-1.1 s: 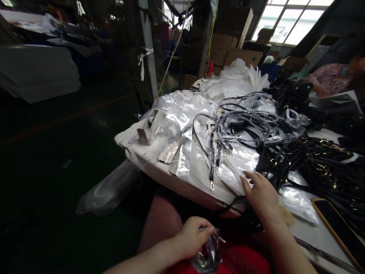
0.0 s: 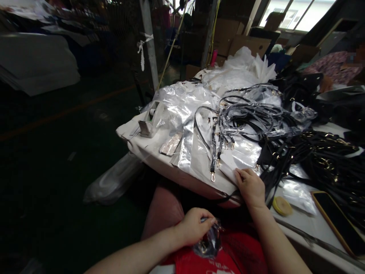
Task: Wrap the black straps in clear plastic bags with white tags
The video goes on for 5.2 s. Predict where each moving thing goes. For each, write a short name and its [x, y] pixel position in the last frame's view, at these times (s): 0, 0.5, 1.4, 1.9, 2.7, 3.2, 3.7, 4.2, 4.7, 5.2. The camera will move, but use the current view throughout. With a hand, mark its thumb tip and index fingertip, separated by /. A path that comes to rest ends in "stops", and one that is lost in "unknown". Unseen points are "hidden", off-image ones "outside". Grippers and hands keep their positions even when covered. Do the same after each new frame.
coiled black strap in clear plastic: [209, 241] [209, 240] [209, 247] [207, 249] [210, 247] [210, 248] [210, 248] [209, 248] [209, 247] [206, 242]
white serrated tag: hidden hidden hidden [253, 154] [253, 165] [253, 173] [210, 214] [208, 214] [225, 229] [218, 238]
left hand: [216, 220]/[217, 226] [216, 221]/[218, 226] [216, 228]/[219, 229] [214, 230]/[219, 230] [218, 228]/[219, 231] [217, 226]/[219, 229] [214, 223]/[217, 233] [211, 224]/[213, 234] [209, 224]/[211, 230] [208, 215]/[211, 223]
right hand: [236, 172]/[236, 170] [236, 172]/[235, 172] [240, 170]/[239, 170] [248, 162]/[249, 164] unknown

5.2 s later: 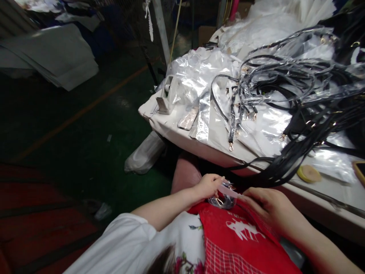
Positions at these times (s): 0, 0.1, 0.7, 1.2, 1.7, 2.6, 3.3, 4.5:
coiled black strap in clear plastic: [223, 197] [221, 197] [222, 198] [227, 203] [226, 201] [224, 194] [229, 190] hidden
white serrated tag: [234, 194] [231, 201] [232, 195] [234, 188] [233, 185] [232, 176] [238, 178] hidden
left hand: [224, 177]/[228, 185] [224, 177]/[228, 184] [226, 180]/[228, 186] [235, 191]/[234, 195] [231, 190]/[233, 191] [233, 174]/[230, 183] [226, 166]/[228, 171] [228, 166]/[226, 172]
right hand: [241, 197]/[244, 206] [238, 203]/[246, 216] [236, 196]/[239, 201] [234, 182]/[237, 186] [226, 179]/[225, 183] [236, 180]/[230, 173] [251, 174]/[244, 178] [310, 131]/[307, 132]

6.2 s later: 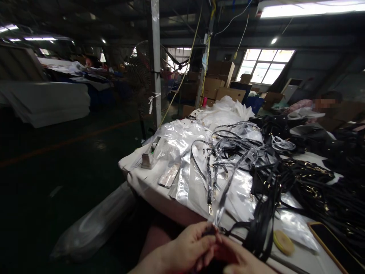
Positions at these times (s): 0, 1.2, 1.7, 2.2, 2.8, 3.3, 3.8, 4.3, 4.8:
black strap in clear plastic sleeve: [224, 199] [246, 253] [225, 253] [215, 265] outside outside [206, 250] [221, 242] [220, 241]
left hand: [216, 235]/[221, 240] outside [212, 234]/[221, 228] [205, 229]/[206, 240] [203, 243]/[200, 255] outside [211, 204]/[213, 210] [218, 227]/[222, 246] [208, 210]/[209, 222]
right hand: [219, 262]/[206, 247] [261, 223]/[253, 216] [232, 271]/outside [230, 271]/outside unknown

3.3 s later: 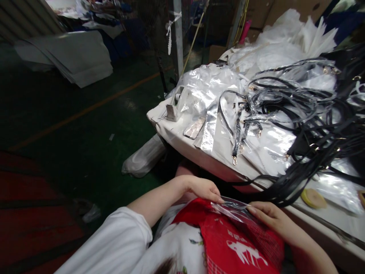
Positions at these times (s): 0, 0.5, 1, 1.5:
black strap in clear plastic sleeve: [234, 209] [230, 188] [247, 185] [247, 185]
left hand: [226, 209]/[212, 207] [242, 154]/[242, 160] [250, 173]/[247, 188] [237, 158]/[235, 169]
right hand: [250, 213]/[246, 219] [226, 210]/[217, 216] [238, 188]/[230, 188] [244, 203]/[231, 211]

